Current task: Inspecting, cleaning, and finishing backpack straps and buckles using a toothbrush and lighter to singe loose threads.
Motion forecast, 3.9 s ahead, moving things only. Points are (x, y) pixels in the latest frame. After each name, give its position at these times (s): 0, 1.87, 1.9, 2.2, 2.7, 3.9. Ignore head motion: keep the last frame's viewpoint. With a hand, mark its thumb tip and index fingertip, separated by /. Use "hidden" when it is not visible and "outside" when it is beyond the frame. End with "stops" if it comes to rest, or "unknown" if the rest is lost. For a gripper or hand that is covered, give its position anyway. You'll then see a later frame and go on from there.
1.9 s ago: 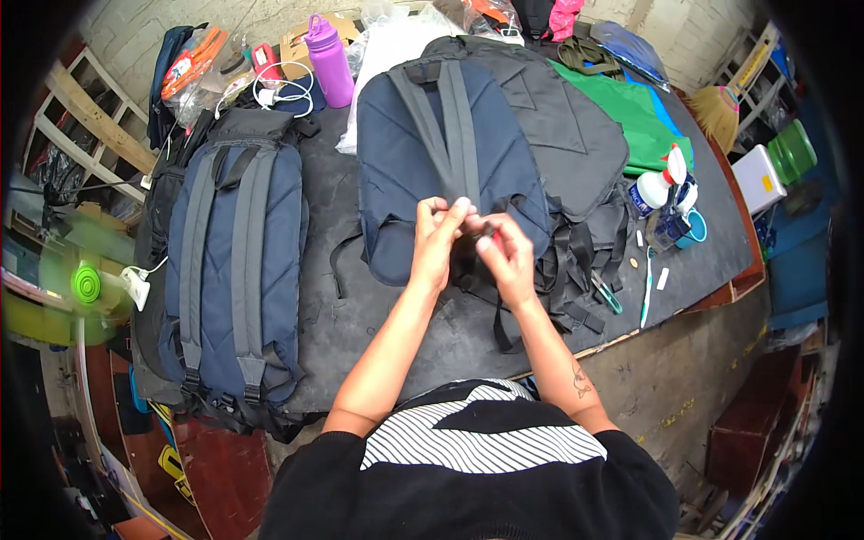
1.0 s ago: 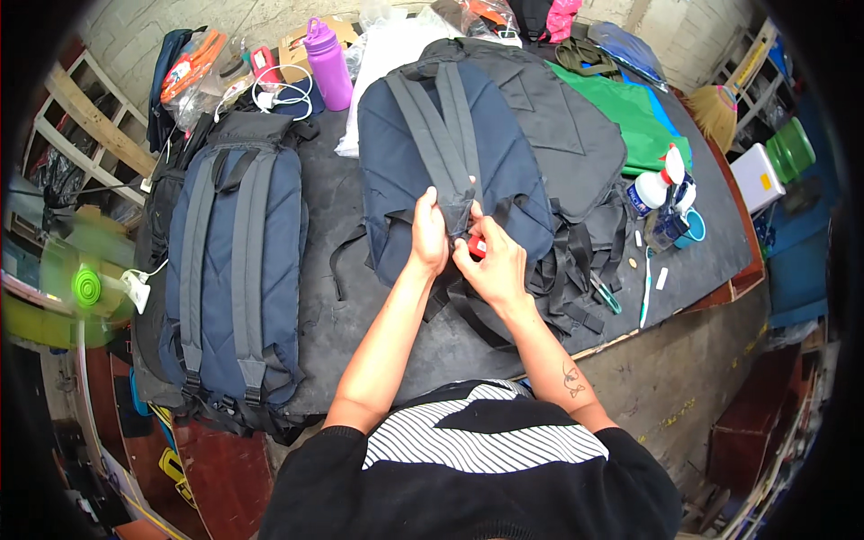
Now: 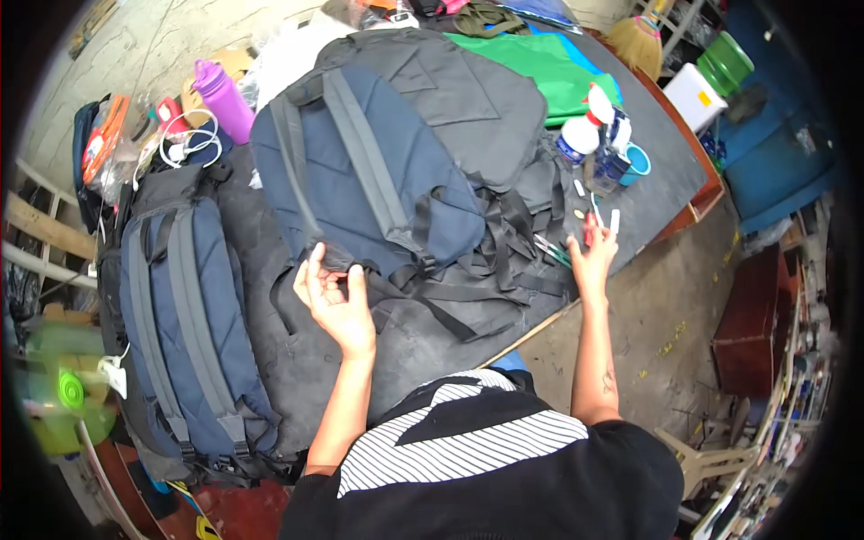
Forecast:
navy backpack panel with gray straps: (365, 175) (353, 196) stops
green thread snips: (552, 251) (418, 267) (418, 267) (411, 268) (412, 257) (400, 267)
left hand: (355, 266)/(325, 244) (377, 258)/(380, 256) (377, 258)/(379, 256) (377, 262)/(380, 257) (373, 260)/(373, 254) (371, 260)/(375, 261)
right hand: (571, 248)/(587, 227) (426, 269)/(432, 256) (426, 269)/(431, 256) (421, 272)/(423, 256) (422, 257)/(426, 241) (406, 266)/(413, 254)

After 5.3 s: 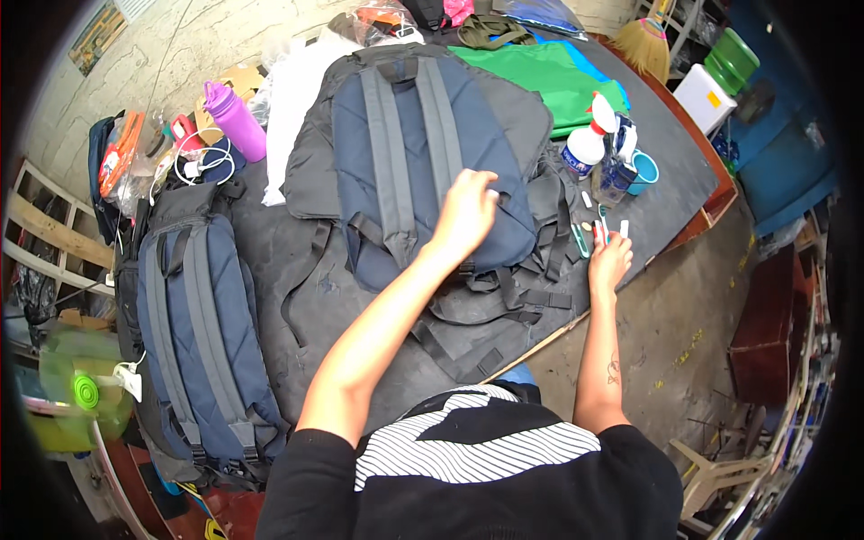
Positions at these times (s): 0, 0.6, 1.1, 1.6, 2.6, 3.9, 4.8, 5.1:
red lighter: (601, 235) (538, 234) (510, 233) (499, 229) (369, 271) (416, 267) hidden hidden
left hand: (488, 196)/(486, 180) (500, 181)/(493, 190) (479, 175)/(482, 192) (480, 179)/(482, 194) (315, 238)/(353, 229) (321, 230)/(322, 226) (334, 244)/(332, 240) (342, 250)/(340, 232)
right hand: (600, 242)/(612, 233) (541, 218)/(541, 203) (513, 208)/(519, 217) (487, 219)/(504, 218) (366, 266)/(377, 249) (406, 272)/(420, 245) (577, 240)/(586, 232) (597, 207)/(602, 208)

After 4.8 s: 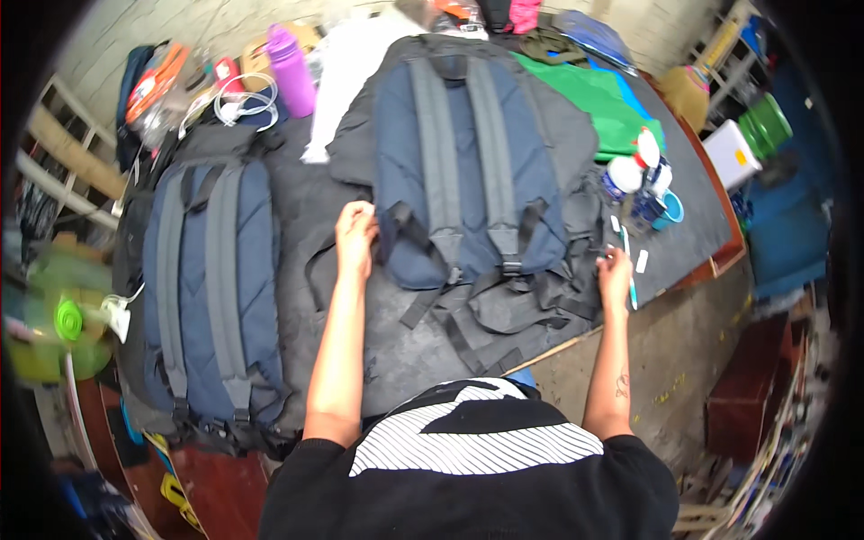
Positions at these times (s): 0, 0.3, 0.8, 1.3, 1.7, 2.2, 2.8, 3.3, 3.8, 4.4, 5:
navy backpack panel with gray straps: (466, 167) (466, 167) (454, 172) (452, 176) (451, 176) (452, 177) (456, 180) (452, 183) stops
green thread snips: (605, 261) (613, 252) (424, 225) (409, 228) (407, 227) (387, 218) (427, 225) (402, 260) (399, 236) (396, 252) (397, 255)
left hand: (371, 214)/(370, 209) (379, 222)/(381, 203) (373, 216)/(373, 211) (376, 220)/(377, 215) (369, 217)/(370, 213) (359, 218)/(361, 217) (349, 247)/(351, 231) (356, 253)/(354, 235) (360, 245)/(358, 245) (351, 246)/(348, 251) (359, 250)/(358, 247)
right hand: (598, 259)/(607, 254) (623, 232)/(627, 234) (410, 229)/(419, 217) (408, 234)/(418, 224) (406, 227)/(416, 220) (393, 219)/(402, 213) (414, 228)/(418, 222) (399, 271)/(401, 252) (392, 244)/(400, 229) (396, 259)/(402, 244) (398, 260)/(408, 245)

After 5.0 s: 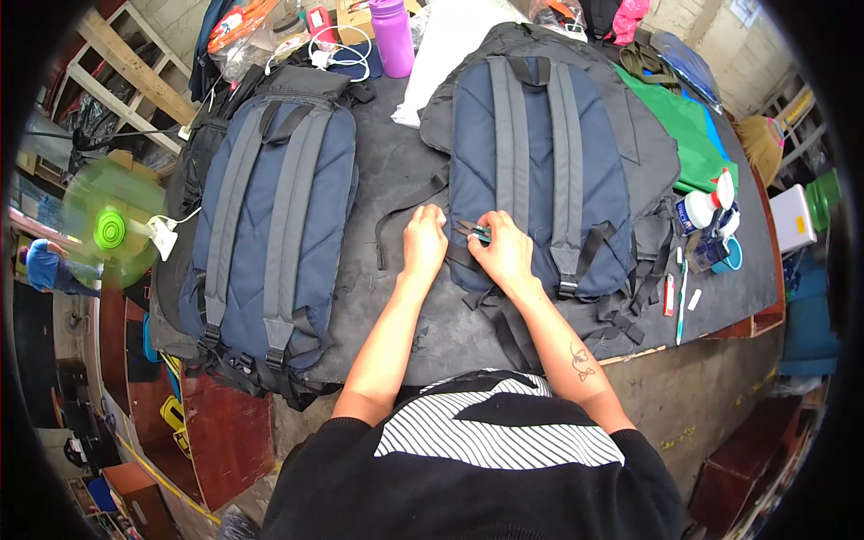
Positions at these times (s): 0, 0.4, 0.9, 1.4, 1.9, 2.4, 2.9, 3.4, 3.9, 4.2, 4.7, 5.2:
navy backpack panel with gray straps: (537, 175) (538, 174) (535, 175) (537, 178) (535, 179) (535, 179) (535, 177) (537, 176) (540, 199) (537, 226) stops
green thread snips: (474, 231) (468, 224) (463, 223) (524, 205) (496, 196) (465, 194) (475, 170) (462, 159) (526, 196) (531, 233) (486, 137) (577, 74)
left hand: (435, 217)/(436, 214) (429, 211)/(430, 211) (428, 212)/(430, 213) (439, 192)/(443, 195) (440, 182)/(446, 186) (436, 180)/(437, 185) (444, 157)/(446, 159) (441, 149)/(442, 157) (468, 142)/(466, 154) (455, 125)/(446, 141) (444, 115)/(454, 127) (483, 128)/(474, 105)
right hand: (474, 236)/(486, 224) (468, 229)/(478, 217) (461, 227)/(470, 219) (518, 209)/(524, 207) (495, 201)/(507, 192) (468, 198)/(478, 192) (476, 175)/(487, 167) (464, 166)/(473, 159) (520, 196)/(528, 190) (523, 233)/(531, 224) (489, 146)/(501, 133) (556, 89)/(576, 76)

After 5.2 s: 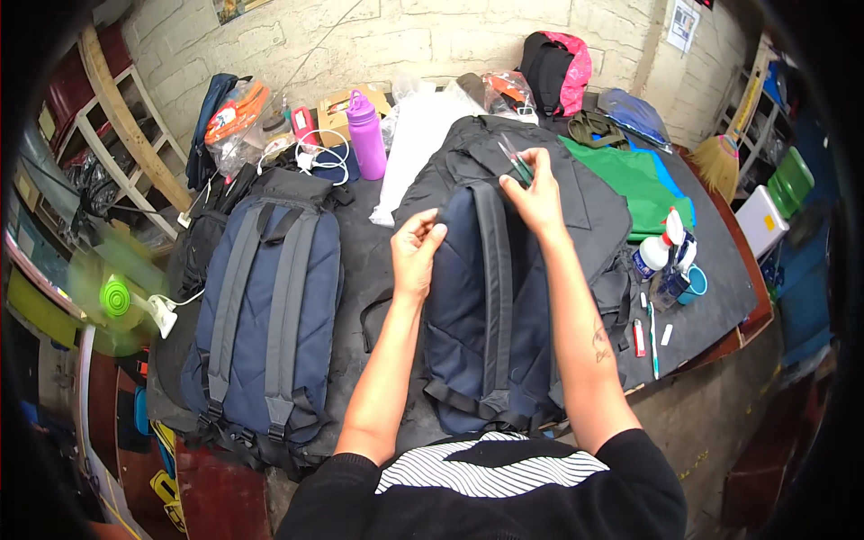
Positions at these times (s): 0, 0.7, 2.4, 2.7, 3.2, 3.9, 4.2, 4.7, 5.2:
navy backpack panel with gray straps: (499, 308) (496, 306) (492, 310) (492, 309) (485, 294) (482, 301) (484, 305) stops
green thread snips: (517, 163) (502, 186) (463, 197) (503, 167) (544, 192) (522, 196) (513, 195) (530, 193) (516, 203)
left hand: (441, 227)/(433, 207) (423, 185)/(424, 194) (429, 178)/(429, 183) (437, 178)/(435, 186) (459, 170)/(463, 149) (466, 168)/(463, 177) (470, 167)/(464, 176) (476, 170)/(471, 177) (483, 177)/(477, 182)
right hand: (501, 182)/(517, 166) (496, 191)/(509, 177) (463, 201)/(479, 198) (501, 170)/(517, 163) (516, 202)/(530, 182) (504, 210)/(515, 193) (511, 201)/(525, 189) (525, 196)/(533, 190) (516, 208)/(528, 203)

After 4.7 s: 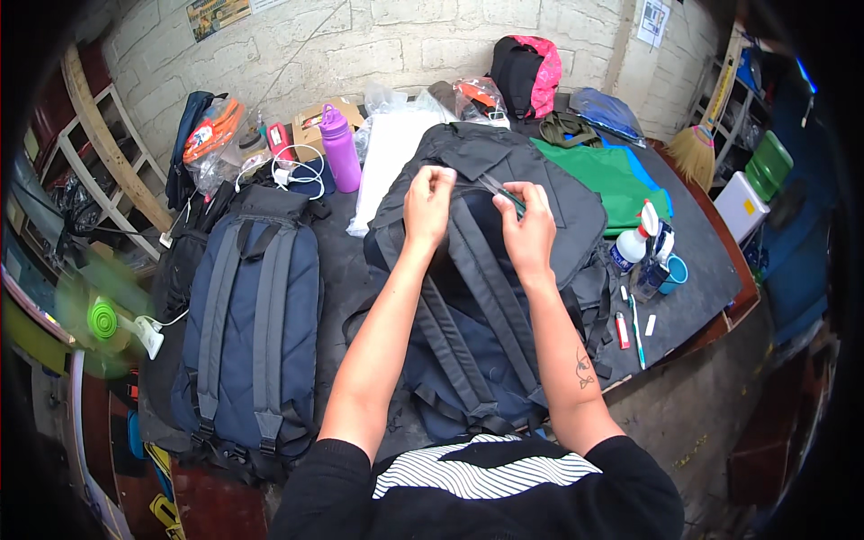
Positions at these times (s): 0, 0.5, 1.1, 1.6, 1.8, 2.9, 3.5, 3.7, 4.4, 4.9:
navy backpack panel with gray straps: (466, 308) (469, 311) (472, 310) (481, 318) (480, 319) (476, 313) (467, 320) (467, 320) (474, 320) (500, 239)
green thread snips: (504, 196) (491, 206) (537, 219) (538, 230) (522, 231) (572, 277) (548, 289) (549, 287) (577, 323) (604, 284)
left hand: (450, 176)/(446, 183) (457, 183)/(452, 187) (431, 171)/(431, 176) (491, 209)/(487, 206) (488, 209)/(482, 206) (517, 231)/(527, 223) (534, 262)/(531, 261) (532, 259)/(529, 258) (398, 299)/(379, 280) (440, 221)/(433, 200)
right hand: (499, 199)/(507, 192) (490, 211)/(502, 205) (518, 221)/(533, 201) (521, 224)/(532, 213) (518, 231)/(526, 224) (576, 263)/(568, 267) (551, 293)/(556, 292) (548, 287)/(553, 286) (567, 330)/(574, 320) (591, 274)/(601, 276)

